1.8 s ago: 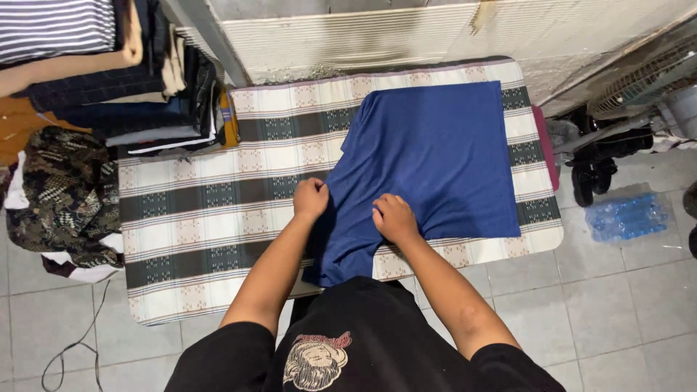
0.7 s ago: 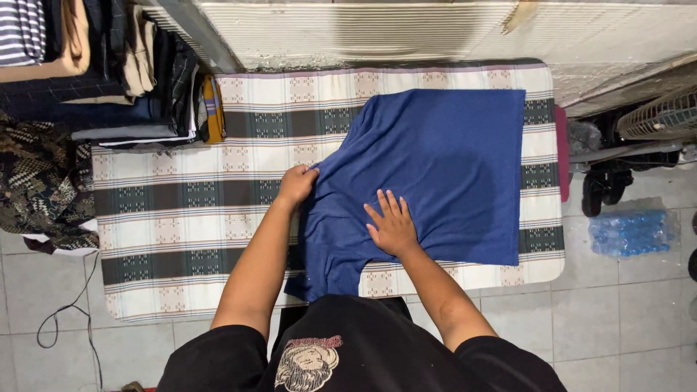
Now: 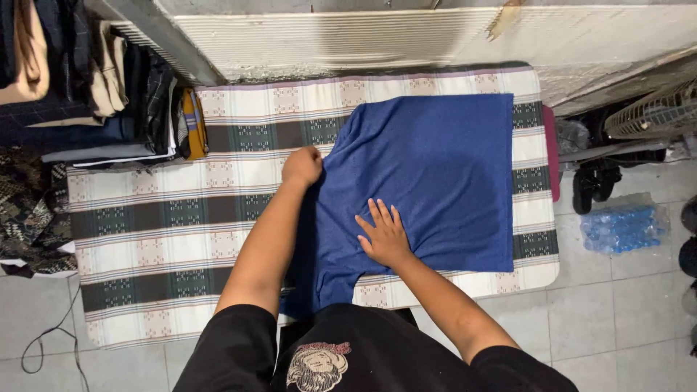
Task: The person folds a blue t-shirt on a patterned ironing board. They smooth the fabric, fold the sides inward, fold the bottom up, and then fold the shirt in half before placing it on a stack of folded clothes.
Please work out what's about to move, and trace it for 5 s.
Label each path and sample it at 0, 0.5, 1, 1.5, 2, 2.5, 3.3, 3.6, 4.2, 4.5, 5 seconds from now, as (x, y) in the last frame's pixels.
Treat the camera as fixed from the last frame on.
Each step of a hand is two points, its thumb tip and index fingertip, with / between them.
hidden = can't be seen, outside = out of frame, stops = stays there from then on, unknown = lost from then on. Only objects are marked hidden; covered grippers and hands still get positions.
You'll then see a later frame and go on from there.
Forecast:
blue t-shirt: (412, 185) (411, 189) (405, 182) (406, 187) (407, 191) (398, 194) (389, 194) (385, 201) (393, 198) (396, 202) (403, 208)
left hand: (320, 158)/(319, 157) (332, 160)/(331, 161) (296, 92)/(294, 89) (297, 150)/(291, 162) (294, 166)/(294, 166) (305, 213)/(296, 214) (271, 221)/(258, 210) (289, 253)/(268, 241) (347, 307)/(335, 281) (333, 299)/(331, 300) (336, 302)/(338, 304)
right hand: (359, 236)/(356, 217) (344, 181)/(360, 148) (351, 176)/(366, 145) (350, 181)/(364, 150) (348, 186)/(359, 156) (290, 169)/(280, 162) (278, 164)/(270, 151) (330, 229)/(331, 218) (411, 282)/(416, 261) (456, 280)/(455, 263) (495, 275)/(490, 272)

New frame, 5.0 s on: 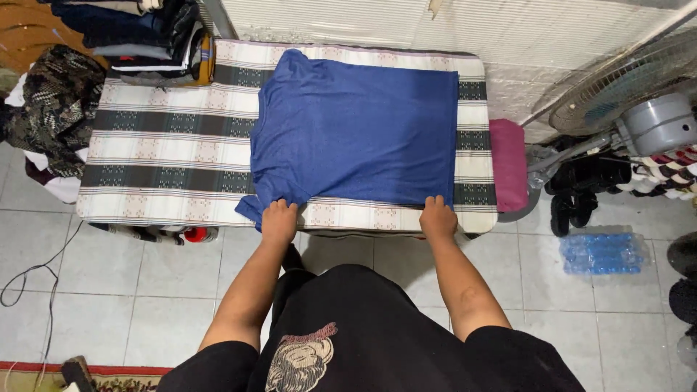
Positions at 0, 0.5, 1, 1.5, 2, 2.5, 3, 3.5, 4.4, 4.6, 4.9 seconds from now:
blue t-shirt: (354, 133) (354, 131) (356, 126) (353, 129) (351, 134) (348, 134) (336, 130) (336, 126) (327, 114) (333, 121) (343, 126)
left hand: (290, 212)/(291, 214) (300, 209)/(294, 206) (303, 191)/(303, 195) (359, 198)/(360, 200) (353, 220)/(352, 207) (264, 205)/(252, 197) (255, 224)/(246, 233) (250, 182)/(248, 186) (270, 188)/(255, 155) (289, 207)/(282, 183) (297, 211)/(295, 202)
right hand: (431, 208)/(430, 209) (433, 201)/(446, 203) (441, 200)/(450, 205) (434, 213)/(435, 213) (428, 214)/(429, 209) (317, 206)/(318, 193) (275, 200)/(280, 189) (275, 189)/(279, 177) (295, 193)/(308, 173) (337, 210)/(349, 196) (406, 220)/(414, 206)

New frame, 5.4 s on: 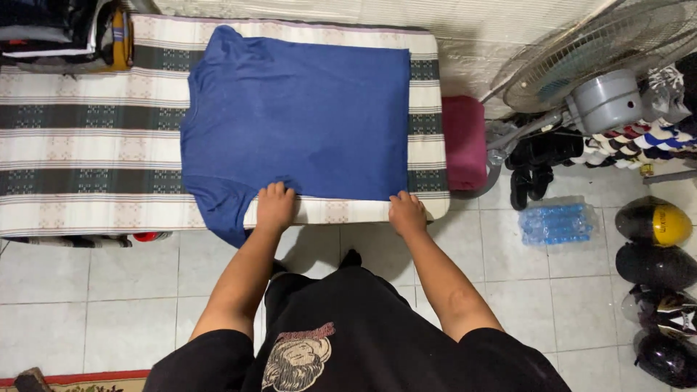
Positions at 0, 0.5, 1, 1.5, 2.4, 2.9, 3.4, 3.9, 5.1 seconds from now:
blue t-shirt: (296, 122) (297, 118) (299, 105) (297, 94) (302, 90) (298, 91) (295, 101) (296, 107) (268, 110)
left hand: (291, 200)/(289, 197) (278, 189)/(278, 188) (277, 163)/(276, 162) (280, 123)/(277, 124) (338, 138)/(340, 127) (338, 151)/(335, 125) (284, 202)/(285, 185) (250, 221)/(248, 219) (210, 213)/(196, 176)
right hand: (393, 205)/(391, 199) (402, 198)/(403, 198) (411, 162)/(409, 159) (406, 131)/(404, 129) (369, 137)/(374, 123) (359, 147)/(373, 123) (334, 200)/(335, 186) (317, 226)/(317, 214) (217, 180)/(222, 166)

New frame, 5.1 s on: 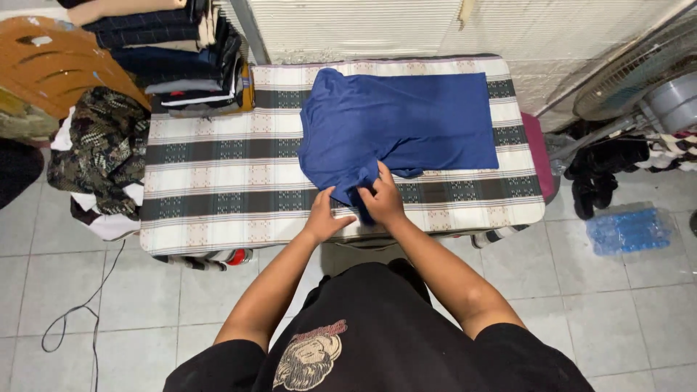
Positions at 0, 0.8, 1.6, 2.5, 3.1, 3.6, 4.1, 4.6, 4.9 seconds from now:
blue t-shirt: (397, 125) (391, 111) (396, 113) (398, 114) (401, 115) (396, 116) (395, 118) (394, 124) (394, 124)
left hand: (354, 217)/(334, 187) (328, 177)/(323, 168) (306, 161)/(304, 150) (348, 167)/(338, 150) (393, 173)/(390, 165) (434, 160)/(426, 141) (435, 162)/(423, 140) (393, 191)/(382, 172) (349, 198)/(337, 181)
right hand: (361, 188)/(363, 176) (356, 92)/(358, 97) (357, 168)/(355, 155) (406, 177)/(415, 164) (439, 187)/(445, 178) (430, 156)/(429, 144) (463, 148)/(471, 136) (412, 195)/(410, 187) (379, 199)/(377, 194)

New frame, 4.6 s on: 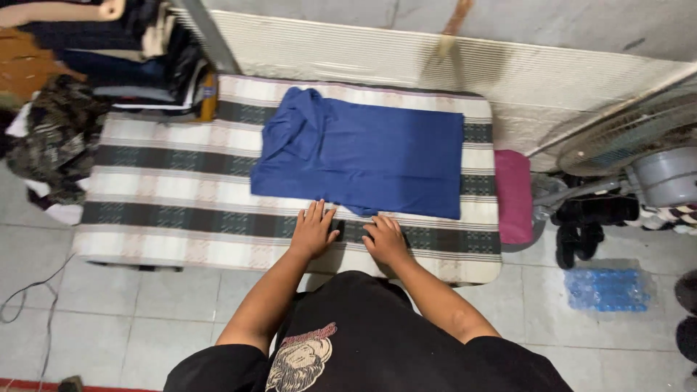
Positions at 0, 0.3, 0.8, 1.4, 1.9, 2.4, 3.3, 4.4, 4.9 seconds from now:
left hand: (340, 232)/(334, 209) (289, 235)/(281, 213) (266, 216)/(266, 205) (276, 173)/(279, 178) (288, 182)/(287, 181) (290, 188)/(286, 182) (291, 167)/(284, 170) (281, 174)/(274, 181) (270, 177)/(270, 184)
right hand: (363, 236)/(364, 226) (327, 236)/(328, 230) (294, 228)/(295, 217) (296, 155)/(303, 147) (319, 162)/(318, 158) (355, 198)/(359, 198) (432, 194)/(430, 186) (449, 184)/(445, 182) (448, 196)/(443, 192)

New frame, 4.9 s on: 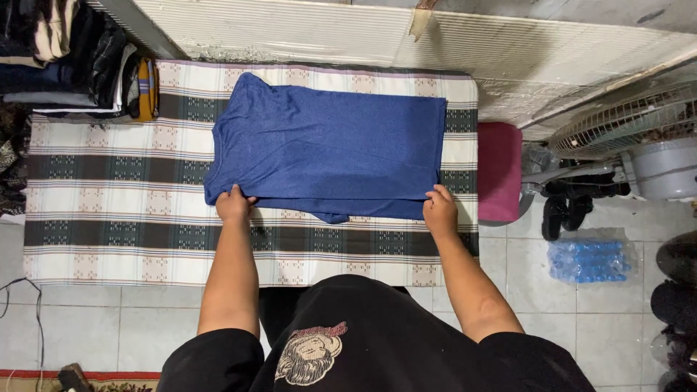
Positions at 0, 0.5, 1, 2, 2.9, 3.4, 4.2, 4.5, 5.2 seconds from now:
left hand: (237, 185)/(238, 190) (327, 178)/(328, 168) (327, 180)/(314, 157) (231, 207)/(220, 181) (238, 230)/(243, 208) (234, 195)/(215, 186) (222, 192)/(221, 190) (218, 191)/(221, 189) (227, 195)/(235, 186)
right hand: (432, 199)/(427, 194) (363, 187)/(365, 172) (374, 180)/(391, 158) (311, 217)/(328, 193) (321, 260)/(332, 238) (313, 256)/(322, 236) (311, 217)/(317, 217) (320, 213)/(327, 217) (240, 198)/(247, 201)

